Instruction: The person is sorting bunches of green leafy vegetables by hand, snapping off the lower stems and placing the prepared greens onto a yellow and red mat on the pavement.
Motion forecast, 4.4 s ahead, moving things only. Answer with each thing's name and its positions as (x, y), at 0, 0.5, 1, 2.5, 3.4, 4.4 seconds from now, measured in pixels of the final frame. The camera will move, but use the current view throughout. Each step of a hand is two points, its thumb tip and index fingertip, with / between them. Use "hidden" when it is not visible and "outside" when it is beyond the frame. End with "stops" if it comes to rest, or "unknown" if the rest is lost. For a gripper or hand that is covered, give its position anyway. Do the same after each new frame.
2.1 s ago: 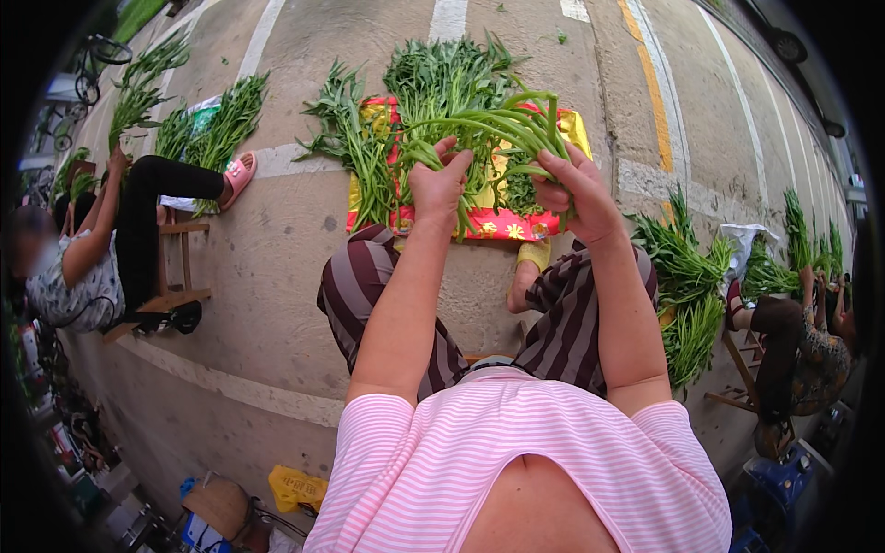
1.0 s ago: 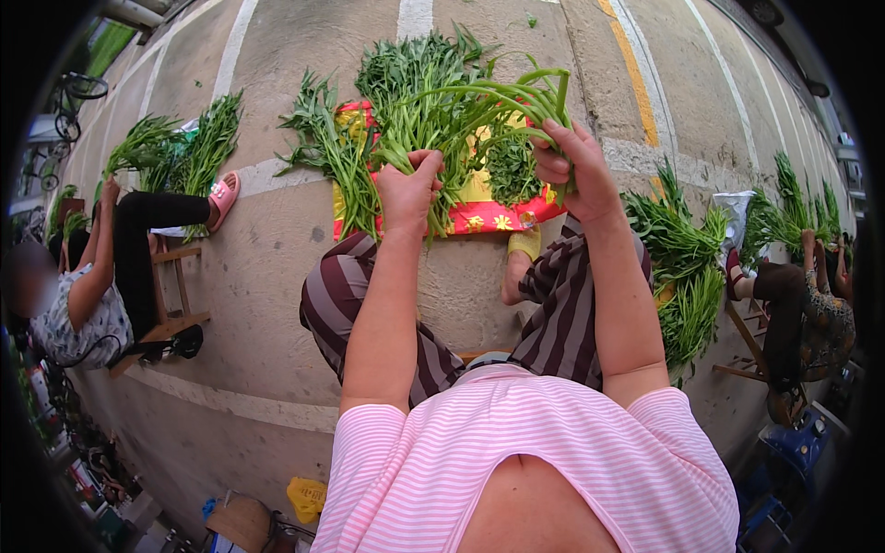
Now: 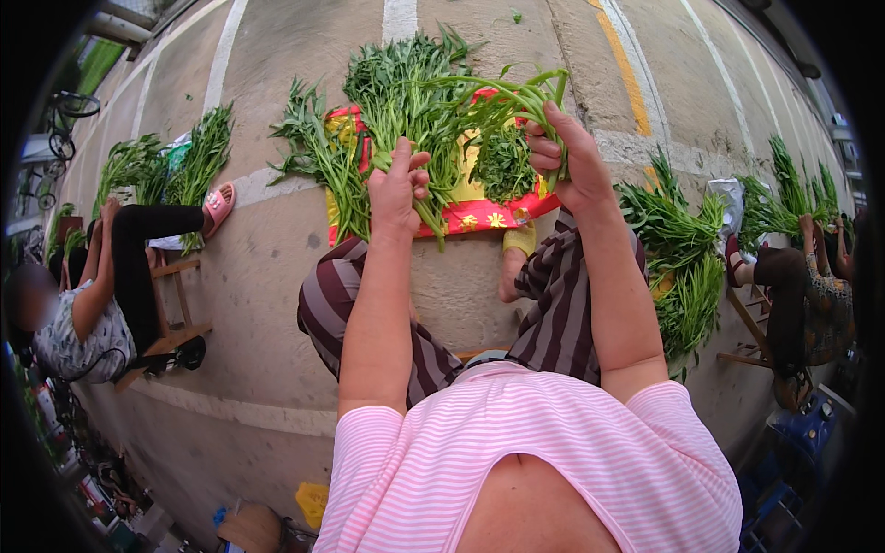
bunch of thick-stemmed water spinach: (517, 105) (524, 126) (480, 160) (492, 110) (504, 119) (518, 114)
snapped green stem pieces: (412, 202) (456, 193) (430, 177) (400, 173) (391, 172) (411, 196)
left hand: (400, 143)/(412, 149) (432, 141)/(458, 134) (392, 136)/(419, 120) (429, 149)/(424, 149) (419, 148)/(417, 147) (426, 158)/(427, 147)
right hand: (547, 110)/(541, 115) (512, 135)/(511, 138) (469, 181)/(463, 175) (522, 127)/(516, 129) (517, 136)/(520, 138) (537, 123)/(535, 125)

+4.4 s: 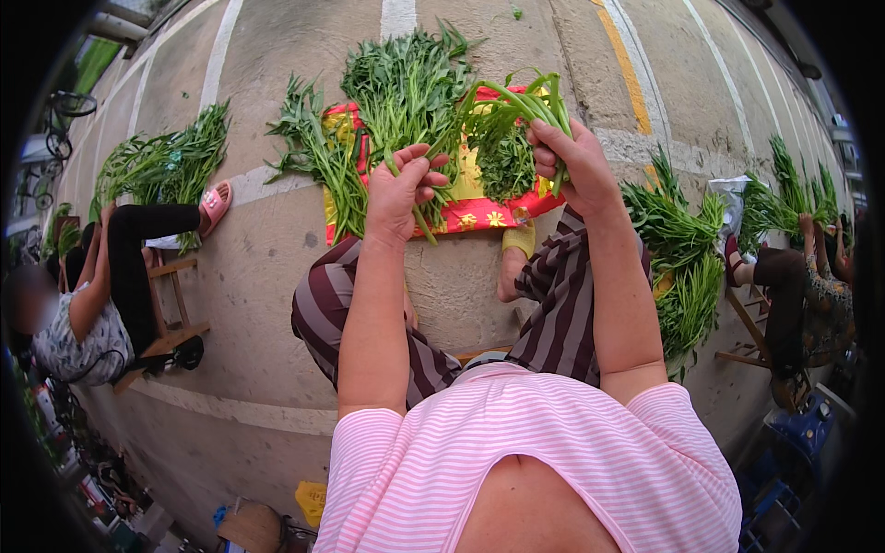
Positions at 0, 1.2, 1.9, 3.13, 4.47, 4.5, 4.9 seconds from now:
bunch of thick-stemmed water spinach: (520, 113) (526, 115) (562, 108) (557, 255) (536, 199) (534, 200) (497, 222)
snapped green stem pieces: (409, 196) (380, 190) (383, 198) (432, 270) hidden hidden hidden
left hand: (425, 157)/(426, 146) (392, 161)/(390, 157) (402, 168)/(398, 162) (387, 221)/(435, 205) (459, 246)/(462, 231) (459, 243)/(461, 227) (440, 212)/(414, 191)
right hand: (540, 123)/(537, 125) (546, 128)/(545, 128) (610, 132)/(595, 131) (586, 274)/(577, 265) (574, 212)/(565, 208) (577, 212)/(566, 208) (545, 250)/(543, 233)

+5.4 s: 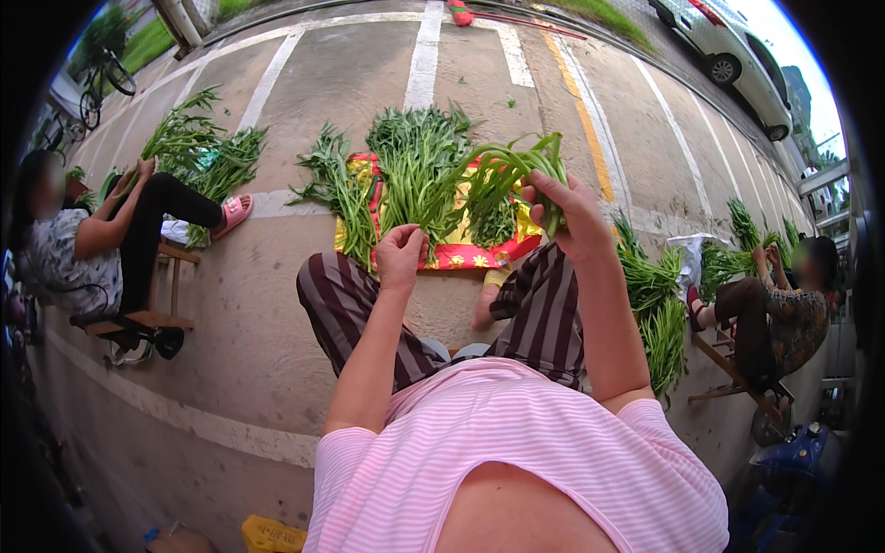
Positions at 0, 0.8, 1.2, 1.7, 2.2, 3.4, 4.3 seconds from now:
bunch of thick-stemmed water spinach: (514, 171) (529, 161) (520, 155) (506, 159) hidden (513, 171) (521, 162)
left hand: (420, 229)/(420, 227) (386, 220)/(387, 223) (480, 228)/(481, 228) (469, 209)/(464, 200) (473, 204)/(465, 195) (459, 242)/(455, 238) (462, 246)/(464, 253)
right hand: (539, 173)/(534, 176) (561, 165)/(552, 169) (557, 151)/(546, 148) (533, 156)/(525, 157) unknown

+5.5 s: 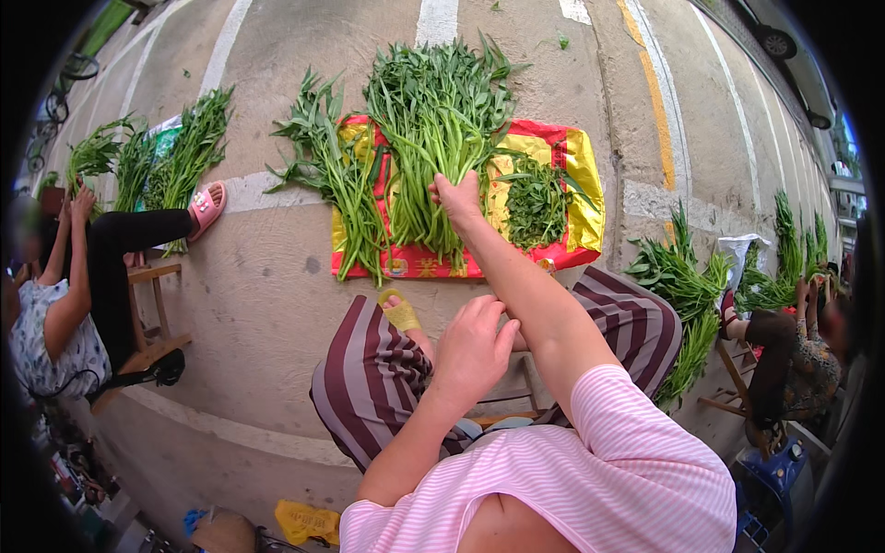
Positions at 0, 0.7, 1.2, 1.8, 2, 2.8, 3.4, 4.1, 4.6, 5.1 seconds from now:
bunch of thick-stemmed water spinach: (445, 149) (442, 185) (434, 185) stops
bunch of leafy water spinach: (335, 169) (335, 169) (335, 169) (336, 182) (339, 184) (324, 198) (330, 204) stops
left hand: (514, 324)/(506, 304) (422, 327)/(414, 295) (345, 253)/(334, 251) (364, 242)/(345, 244) (359, 243)/(354, 245) (338, 251)/(339, 249) (332, 244)/(344, 243) (347, 256)/(350, 250) (347, 254)/(352, 250) (353, 248)/(356, 248)
right hand: (435, 172)/(450, 170) (443, 223)/(458, 219) (420, 289)/(424, 284) (373, 270)/(383, 271) (366, 268)/(373, 271) (357, 258)/(362, 262) (359, 241)/(361, 244) (356, 257)/(360, 256) (363, 249)/(362, 251) (369, 253)/(371, 255)

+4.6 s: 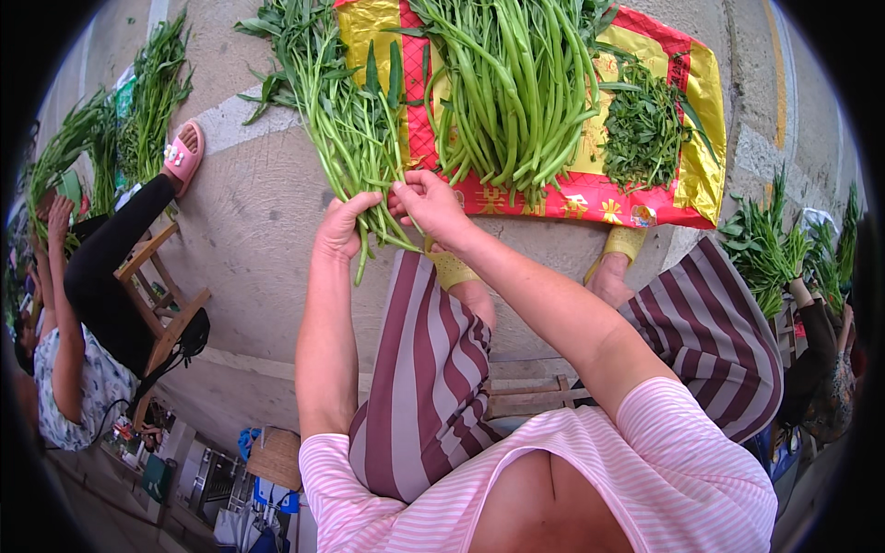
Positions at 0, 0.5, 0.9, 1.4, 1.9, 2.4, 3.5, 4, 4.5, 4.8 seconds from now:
bunch of leafy water spinach: (340, 133) (344, 128) (342, 127) (327, 122) (325, 115) (300, 111) (283, 129) (285, 132) (270, 134) (196, 179)
left hand: (376, 193)/(383, 182) (385, 183)/(390, 177) (384, 183)/(386, 176) (360, 185)/(361, 175) (352, 185)/(351, 177) (317, 185)/(304, 190) (279, 191)/(284, 188) (300, 192)/(298, 186) (275, 202)/(271, 207) (187, 214)/(205, 202)
right hand: (399, 183)/(399, 182) (409, 184)/(412, 184) (404, 163)/(391, 176) (388, 168)/(388, 170) (380, 166)/(389, 163) (393, 160)/(412, 160) (378, 205)/(398, 161) (333, 169)/(340, 168) (398, 164)/(384, 192) (455, 151)/(426, 172)

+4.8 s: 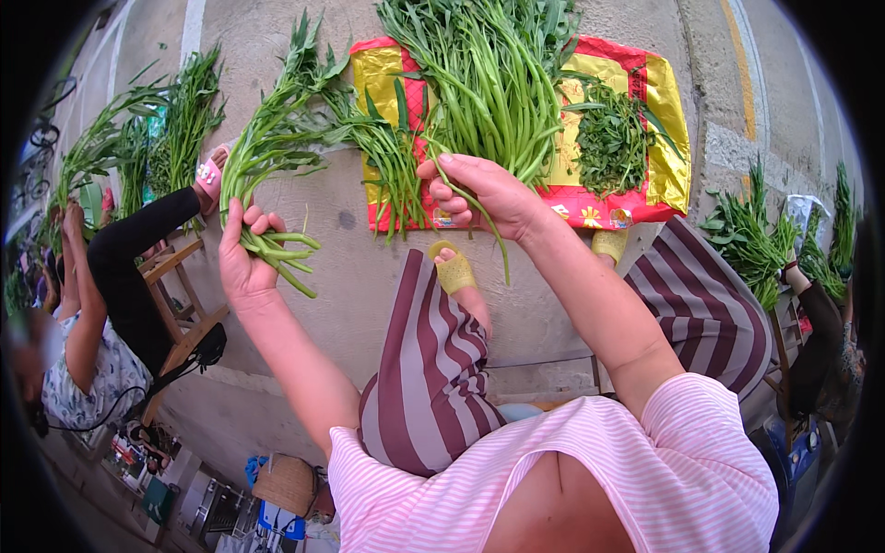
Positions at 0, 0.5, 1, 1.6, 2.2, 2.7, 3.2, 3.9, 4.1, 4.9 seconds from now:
bunch of leafy water spinach: (265, 155) (204, 384) (531, 390) (537, 450) (516, 535) outside outside outside outside (451, 359)
left hand: (232, 204)/(247, 196) (266, 415)/(302, 330) (608, 403)/(604, 376) (577, 443)/(575, 433) (526, 549)/(532, 539) outside outside outside outside (435, 457)/(457, 433)
right hand: (443, 157)/(422, 176) (600, 154)/(552, 160) (663, 335)/(628, 319) (665, 409)/(631, 396) (711, 390)/(707, 368) (696, 388)/(684, 369) (628, 396)/(609, 379) (610, 329)/(609, 273) (593, 331)/(589, 278) (609, 291)/(597, 283)

